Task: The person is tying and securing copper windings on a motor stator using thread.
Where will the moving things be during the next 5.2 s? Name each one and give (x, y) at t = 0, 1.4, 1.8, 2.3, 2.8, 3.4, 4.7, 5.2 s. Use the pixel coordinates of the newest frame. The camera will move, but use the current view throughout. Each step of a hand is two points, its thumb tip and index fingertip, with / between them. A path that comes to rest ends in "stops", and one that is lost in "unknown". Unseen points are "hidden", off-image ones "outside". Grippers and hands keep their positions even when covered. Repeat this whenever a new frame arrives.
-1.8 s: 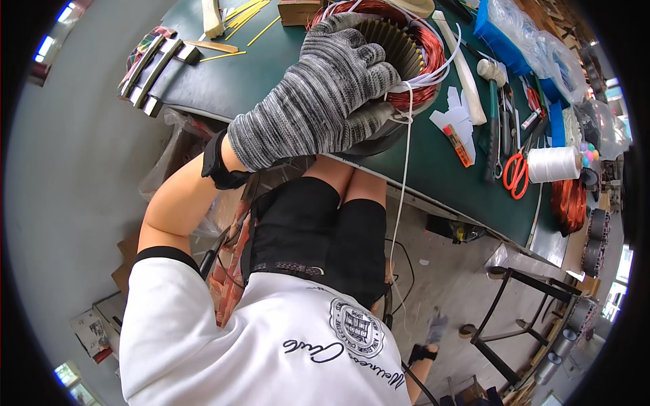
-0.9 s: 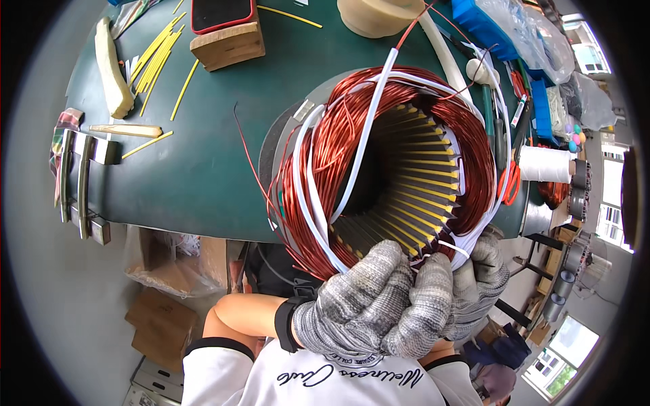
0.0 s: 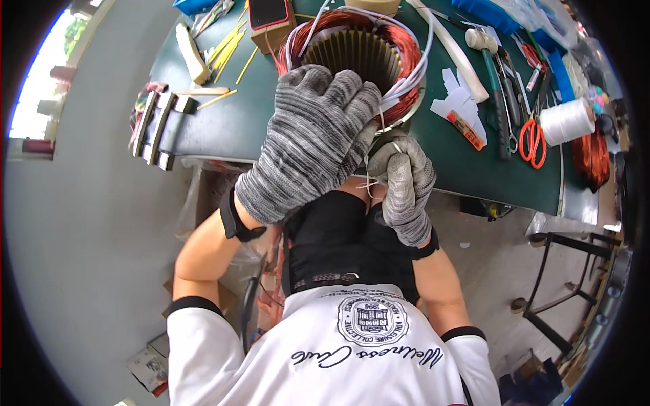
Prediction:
white binding thread: (386, 142) (385, 154) (386, 152) (426, 156) (393, 148) (378, 163) (362, 219) (346, 191)
left hand: (367, 145)/(377, 99) (372, 125)/(370, 27) (365, 126)/(381, 81) (345, 129)/(366, 90) (361, 125)/(375, 83) (370, 121)/(371, 86) (380, 115)/(381, 84) (369, 142)/(373, 113)
right hand: (395, 155)/(378, 162) (413, 113)/(417, 77) (416, 153)/(420, 118) (465, 272)/(463, 271) (422, 145)/(430, 133) (391, 129)/(403, 116) (446, 78)/(397, 65) (421, 155)/(392, 173)

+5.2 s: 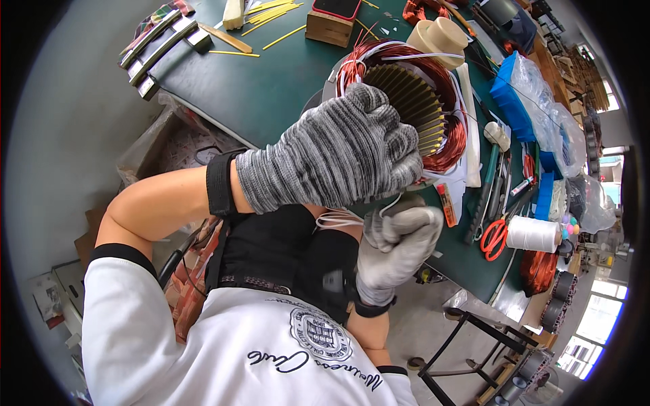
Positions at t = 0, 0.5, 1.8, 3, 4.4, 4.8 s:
motor stator with copper windings: (400, 112) (409, 112) (413, 122) (406, 114) (412, 117) (407, 110)
white binding thread: (340, 218) (350, 229) (368, 198) (379, 211) (371, 201) (374, 217)
left hand: (380, 181)/(400, 156) (385, 159)/(399, 128) (387, 173)/(449, 85) (379, 161)/(420, 126) (387, 150)/(432, 110) (378, 166)/(420, 131)
right hand: (436, 223)/(397, 224) (402, 323)/(409, 308) (430, 174)/(458, 154) (428, 344)/(435, 338) (440, 268)/(445, 258) (444, 160)/(456, 165)

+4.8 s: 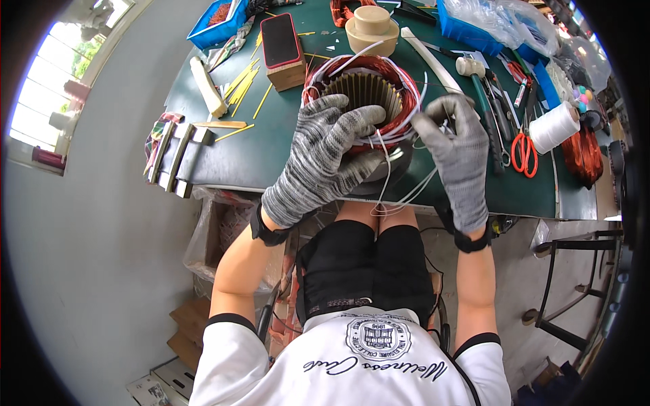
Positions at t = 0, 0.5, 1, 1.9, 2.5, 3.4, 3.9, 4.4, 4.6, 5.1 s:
white binding thread: (391, 198) (376, 146) (378, 144) (388, 201) (383, 152) (359, 216) (370, 226) (387, 202) (384, 172) (399, 176)
left hand: (370, 158)/(377, 115) (364, 160)/(364, 121) (354, 152)/(356, 124) (369, 147)/(370, 124) (362, 171)/(354, 136) (358, 164)/(395, 138) (358, 158)/(369, 139) (362, 156)/(375, 135) (348, 151)/(363, 124) (364, 156)/(372, 133)
right hand: (415, 123)/(428, 120) (385, 162)/(393, 159) (390, 160)/(401, 152) (401, 164)/(383, 162) (388, 179)/(366, 171) (381, 195)/(369, 189) (398, 185)/(381, 189) (447, 126)/(425, 119) (412, 140)/(404, 125) (393, 127)/(392, 110)

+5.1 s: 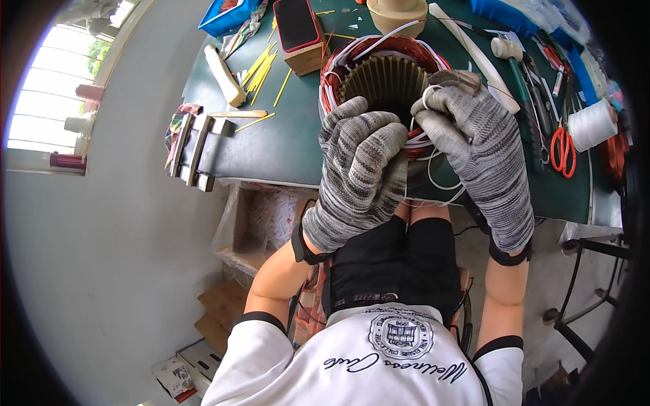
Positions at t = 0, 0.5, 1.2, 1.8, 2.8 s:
motor stator with copper windings: (384, 93) (389, 92) (392, 89) (389, 95) (403, 99)
white binding thread: (435, 181) (435, 183) (419, 225) (411, 162) (422, 217)
left hand: (395, 156)/(404, 133) (406, 157)/(417, 141) (407, 152)/(417, 141) (395, 157)/(410, 123) (413, 140)/(412, 110)
right hand: (429, 123)/(427, 102) (442, 140)/(453, 126) (448, 173)/(418, 185) (455, 167)/(431, 186) (486, 176)/(464, 181)

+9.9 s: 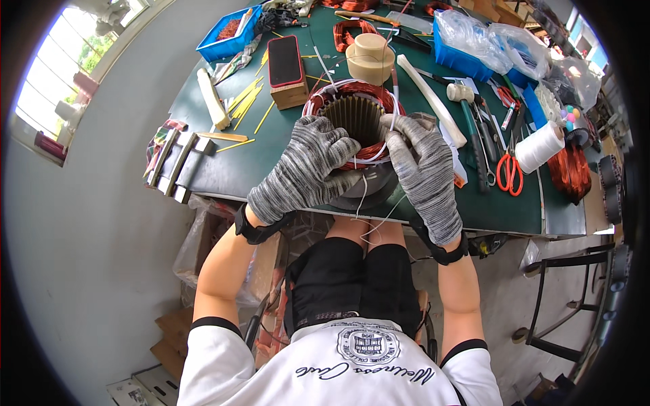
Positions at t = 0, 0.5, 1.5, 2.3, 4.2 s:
white binding thread: (368, 221) (388, 221) (372, 230) (380, 234) (354, 200)
left hand: (354, 179)/(358, 149) (360, 185)/(361, 152) (354, 178)/(359, 146) (353, 176)/(365, 143) (337, 171)/(376, 129)
right hand: (394, 136)/(390, 116) (391, 86)/(382, 79) (388, 111)/(377, 101) (427, 95)/(426, 101) (406, 172)/(431, 131)

